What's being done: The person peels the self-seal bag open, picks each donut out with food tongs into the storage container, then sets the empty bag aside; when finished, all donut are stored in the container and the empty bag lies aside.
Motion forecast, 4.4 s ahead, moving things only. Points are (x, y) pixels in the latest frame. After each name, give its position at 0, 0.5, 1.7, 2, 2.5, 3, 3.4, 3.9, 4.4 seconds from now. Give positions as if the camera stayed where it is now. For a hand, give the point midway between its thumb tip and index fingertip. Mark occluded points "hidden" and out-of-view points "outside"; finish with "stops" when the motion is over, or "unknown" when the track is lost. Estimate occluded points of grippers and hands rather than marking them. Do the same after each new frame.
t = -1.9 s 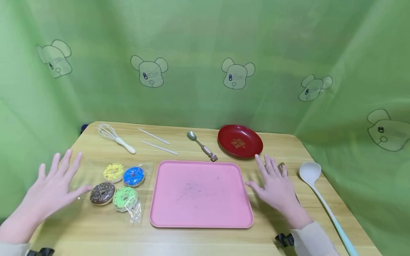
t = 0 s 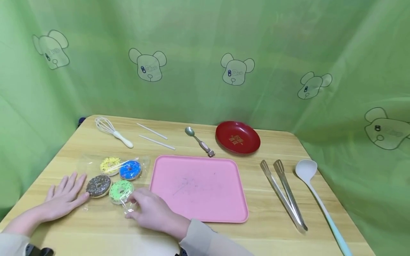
right hand: (138, 207) (138, 212) (155, 202) (161, 202) (160, 201) (147, 192) (146, 189) (149, 188) (156, 186)

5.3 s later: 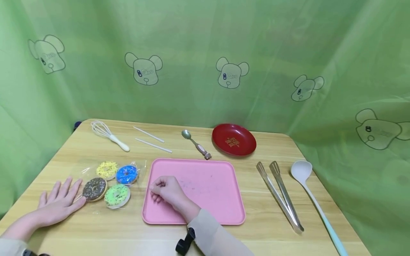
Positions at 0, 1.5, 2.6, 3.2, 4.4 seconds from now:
right hand: (160, 187) (150, 177) (158, 180) (161, 181) (157, 170)

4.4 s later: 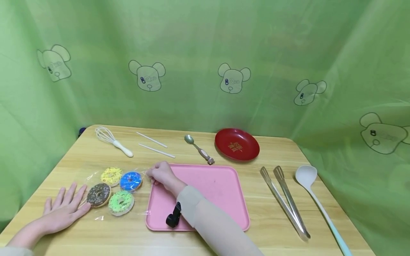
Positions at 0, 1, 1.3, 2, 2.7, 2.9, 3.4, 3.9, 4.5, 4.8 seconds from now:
right hand: (160, 175) (168, 177) (172, 175) (200, 172) (236, 180) (248, 184) (286, 197) (307, 200) (297, 197) (294, 200)

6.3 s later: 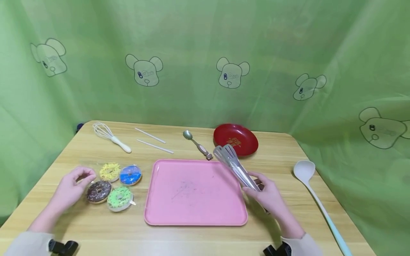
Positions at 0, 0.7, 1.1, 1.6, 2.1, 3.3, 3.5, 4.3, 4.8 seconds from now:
metal food tongs: (243, 176) (186, 188) (170, 195) (160, 200) (153, 201) (193, 188) (201, 188) (241, 189) (245, 190)
green frosted donut: (120, 198) (120, 198) (120, 198) (120, 198) (114, 203) (153, 181) (162, 178) (206, 170) (211, 172)
right hand: (254, 180) (202, 191) (187, 198) (177, 202) (172, 202) (208, 189) (216, 189) (253, 190) (257, 191)

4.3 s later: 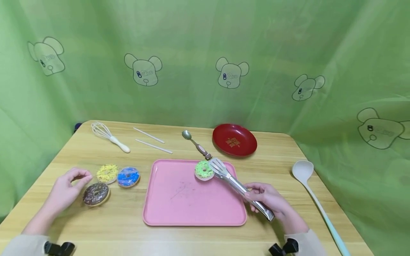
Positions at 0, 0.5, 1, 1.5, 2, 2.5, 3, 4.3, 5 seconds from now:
metal food tongs: (240, 189) (244, 191) (252, 185) (237, 177) (212, 182) (181, 189) (168, 193) (162, 192) (160, 191)
right hand: (253, 190) (256, 192) (264, 187) (251, 181) (227, 185) (197, 190) (185, 194) (179, 192) (176, 193)

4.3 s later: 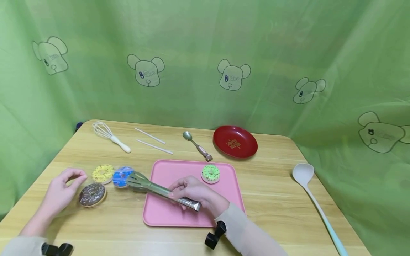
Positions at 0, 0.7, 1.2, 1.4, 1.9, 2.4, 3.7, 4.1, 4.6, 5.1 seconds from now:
metal food tongs: (163, 192) (160, 191) (156, 191) (152, 191) (149, 192) (169, 195) (237, 225) (239, 226) (225, 230) (209, 216)
blue frosted donut: (124, 177) (123, 178) (116, 176) (117, 177) (117, 177) (136, 175) (204, 190) (207, 191) (200, 193) (200, 193)
right hand: (179, 193) (176, 193) (172, 193) (169, 193) (165, 194) (187, 198) (253, 229) (255, 230) (244, 234) (225, 219)

